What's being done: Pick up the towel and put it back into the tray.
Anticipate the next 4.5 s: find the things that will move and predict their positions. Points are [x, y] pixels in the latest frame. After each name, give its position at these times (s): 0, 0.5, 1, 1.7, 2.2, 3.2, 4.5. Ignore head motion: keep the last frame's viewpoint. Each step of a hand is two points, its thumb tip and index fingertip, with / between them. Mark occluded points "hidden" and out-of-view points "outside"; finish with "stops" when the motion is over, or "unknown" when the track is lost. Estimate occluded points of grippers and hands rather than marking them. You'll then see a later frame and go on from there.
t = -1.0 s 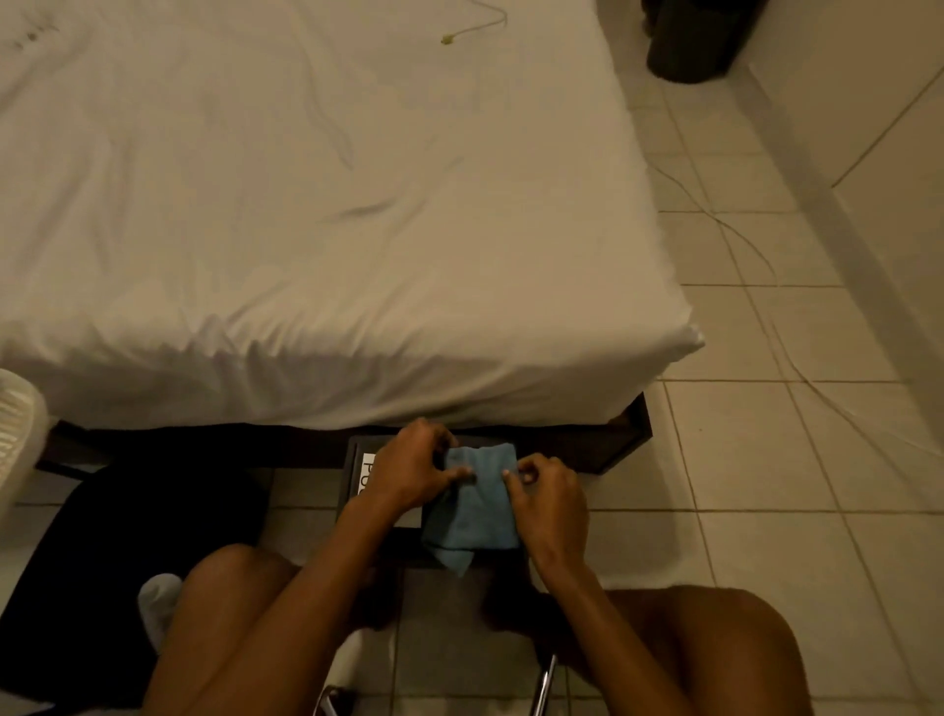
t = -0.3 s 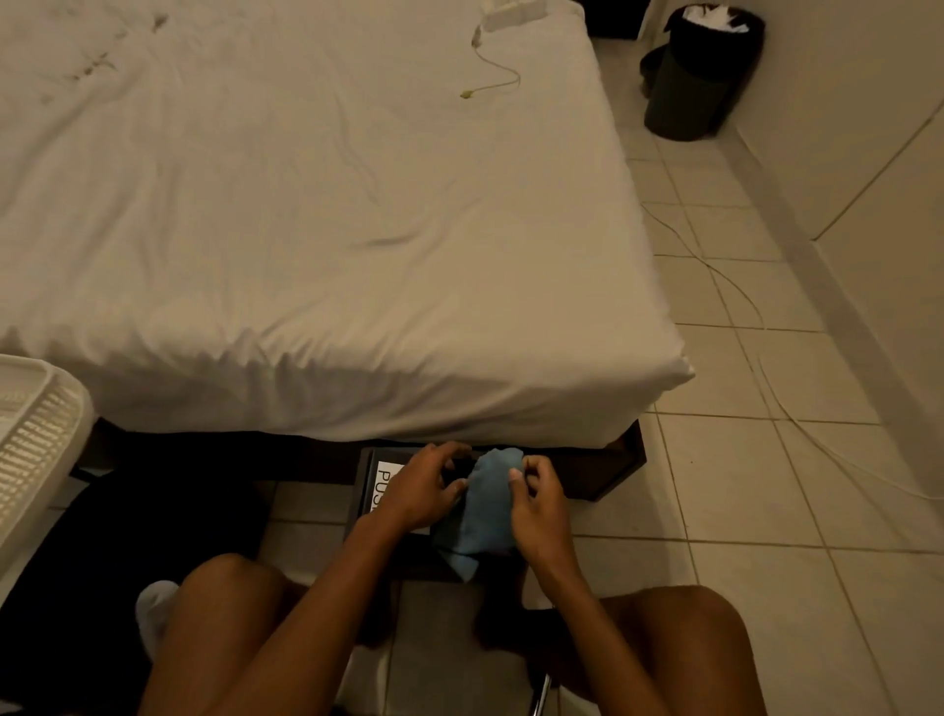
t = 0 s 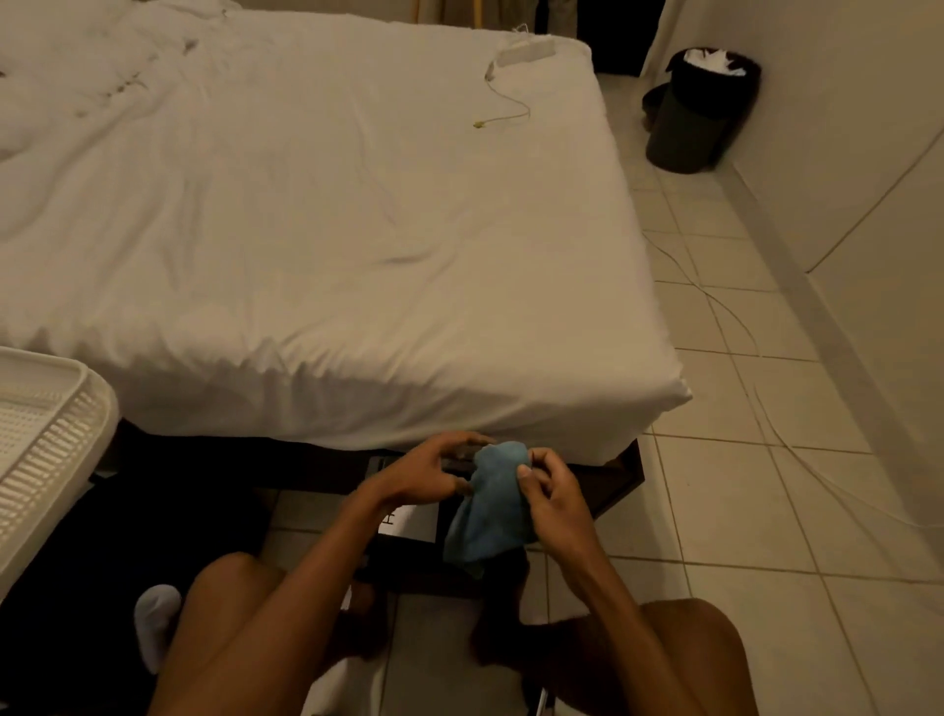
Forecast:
blue towel: [493, 505] [513, 426] [441, 433] [439, 364] [213, 393] outside outside
left hand: [470, 488]/[493, 452] [494, 397]/[493, 387] [458, 320]/[481, 284] [304, 156]/[329, 119] [117, 307]/[127, 277] outside outside
right hand: [520, 464]/[517, 470] [542, 363]/[532, 359] [554, 288]/[528, 258] [591, 109]/[534, 139] [292, 305]/[287, 309] outside outside/[7, 377]

